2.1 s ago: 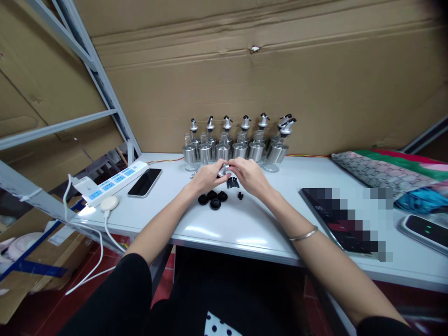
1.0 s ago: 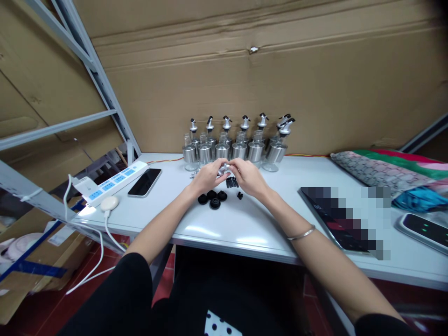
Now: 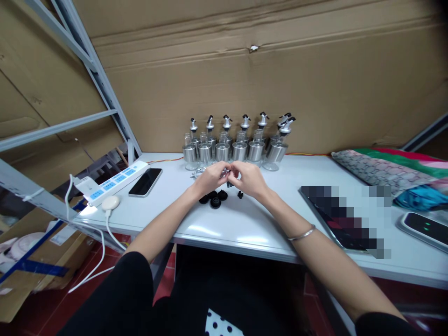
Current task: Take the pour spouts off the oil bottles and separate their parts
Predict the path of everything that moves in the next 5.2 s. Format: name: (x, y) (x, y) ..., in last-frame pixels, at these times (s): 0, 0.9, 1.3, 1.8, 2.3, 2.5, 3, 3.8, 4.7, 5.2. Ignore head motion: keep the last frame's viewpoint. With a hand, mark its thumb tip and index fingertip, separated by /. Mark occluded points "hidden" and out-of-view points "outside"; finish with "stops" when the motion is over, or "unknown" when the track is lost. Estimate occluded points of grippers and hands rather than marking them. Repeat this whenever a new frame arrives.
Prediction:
left hand: (229, 174)/(229, 172) (229, 174)/(231, 174) (229, 174)/(230, 174) (229, 170)/(227, 168) (229, 170)/(228, 168) (230, 170)/(230, 169) (232, 171)/(228, 173) (231, 171)/(229, 171) (230, 162)/(227, 171) (226, 168)/(222, 172)
right hand: (231, 173)/(232, 177) (232, 174)/(235, 178) (233, 174)/(232, 177) (231, 171)/(228, 171) (231, 166)/(229, 170) (230, 164)/(231, 174) (228, 167)/(232, 175) (228, 162)/(237, 174) (231, 162)/(233, 171) (236, 176)/(237, 178)

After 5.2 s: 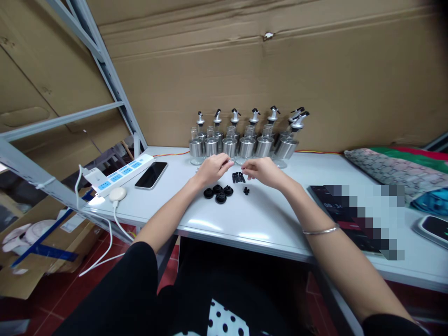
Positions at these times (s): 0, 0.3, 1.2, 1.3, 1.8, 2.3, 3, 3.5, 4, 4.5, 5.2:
left hand: (233, 163)/(229, 167) (232, 163)/(227, 166) (232, 164)/(227, 168) (232, 164)/(227, 168) (232, 165)/(228, 168) (232, 166)/(228, 169) (233, 167)/(228, 169) (233, 166)/(228, 169) (232, 166)/(227, 169) (233, 163)/(228, 164) (231, 159)/(230, 157)
right hand: (243, 171)/(243, 173) (253, 189)/(252, 185) (252, 197)/(242, 191) (247, 199)/(242, 191) (244, 193)/(242, 191) (236, 182)/(246, 190) (239, 186)/(242, 190) (239, 184)/(245, 189) (240, 188)/(246, 191) (239, 193)/(244, 191) (239, 157)/(237, 158)

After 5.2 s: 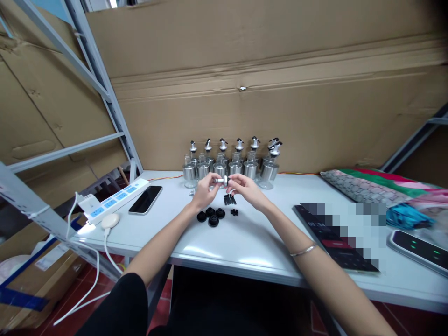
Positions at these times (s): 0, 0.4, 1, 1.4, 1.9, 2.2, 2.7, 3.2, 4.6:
silver pour spout body: (221, 181) (220, 187) (222, 187) (220, 187) (215, 189) (216, 185) (221, 188) (217, 187) (216, 185)
left hand: (221, 183)/(221, 181) (227, 191)/(224, 182) (229, 193)/(228, 182) (227, 194)/(228, 183) (220, 196)/(223, 187) (222, 195)/(222, 184) stops
right hand: (227, 181)/(227, 182) (225, 184)/(227, 184) (226, 184)/(228, 185) (224, 189)/(231, 186) (222, 193)/(226, 193) (223, 191)/(223, 193) (224, 186)/(228, 187) (224, 190)/(224, 191) (224, 190)/(225, 189)

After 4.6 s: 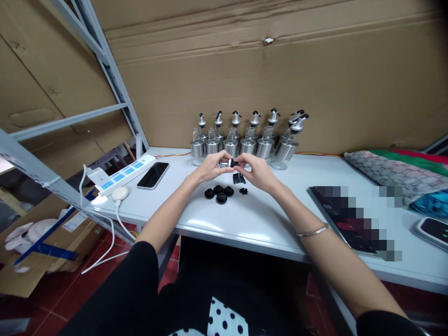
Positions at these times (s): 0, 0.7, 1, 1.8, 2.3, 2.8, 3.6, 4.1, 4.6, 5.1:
silver pour spout body: (226, 162) (226, 164) (227, 163) (227, 165) (226, 164) (226, 164) (226, 164) (217, 158) (214, 163) (214, 167)
left hand: (235, 171)/(232, 162) (234, 169)/(232, 163) (235, 170)/(232, 160) (237, 174)/(234, 164) (236, 172)/(234, 163) (236, 172)/(234, 162) (235, 173)/(233, 161) (223, 164)/(223, 155) (214, 161)/(216, 158) (218, 164)/(220, 158)
right hand: (235, 167)/(236, 167) (237, 169)/(233, 170) (239, 159)/(241, 165) (235, 170)/(241, 165) (236, 163)/(239, 162) (235, 169)/(239, 164) (236, 167)/(239, 164) (243, 165)/(241, 160) stops

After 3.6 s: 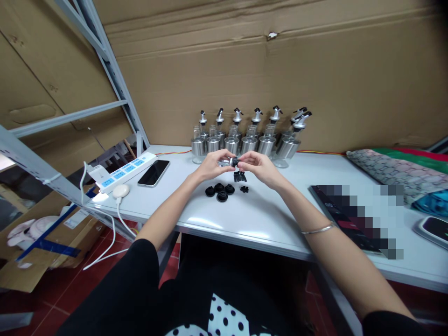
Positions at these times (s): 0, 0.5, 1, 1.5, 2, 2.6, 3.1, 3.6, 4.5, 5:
silver pour spout body: (227, 161) (218, 156) (215, 161) (215, 165) hidden hidden hidden hidden hidden hidden
black round spout stopper: (234, 161) (243, 159) (241, 160) (239, 162) (230, 175) (229, 186) stops
left hand: (235, 170)/(234, 159) (223, 161)/(224, 153) (214, 159)/(217, 156) (218, 161)/(220, 156) (221, 169)/(221, 159) (220, 168)/(220, 158) (220, 168)/(221, 157) (218, 154)/(218, 149) (206, 121)/(202, 119) (203, 122)/(196, 107)
right hand: (237, 165)/(240, 162) (244, 162)/(242, 158) (243, 162)/(237, 158) (241, 163)/(238, 159) (231, 176)/(226, 174) (228, 187)/(227, 184) (228, 187)/(226, 184) (230, 174)/(229, 176) (246, 160)/(242, 161) (275, 150)/(289, 134)

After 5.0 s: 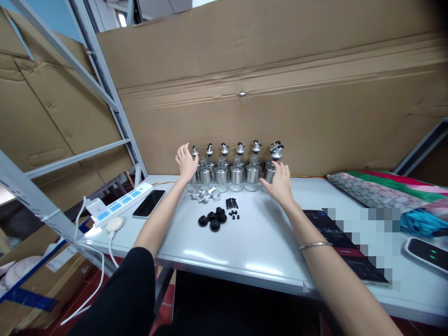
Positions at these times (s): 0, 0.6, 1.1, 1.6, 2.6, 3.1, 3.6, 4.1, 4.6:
glass and steel oil bottle with pour spout: (271, 174) (270, 177) (270, 178) (270, 182) (255, 193) (245, 196) (246, 201) (259, 197) (275, 194)
left hand: (196, 156)/(189, 144) (210, 196)/(205, 186) (216, 202)/(220, 192) (217, 202)/(220, 192) (219, 182)/(221, 177) (257, 212)/(247, 186) (261, 221)/(253, 201) (245, 197)/(242, 182) (223, 197)/(221, 191)
right hand: (261, 178)/(270, 164) (270, 178)/(275, 172) (262, 177)/(265, 172) (264, 173)/(282, 162) (252, 171)/(256, 164) (255, 170)/(249, 167) (261, 164)/(252, 165) (275, 158)/(269, 160) (290, 156)/(287, 161)

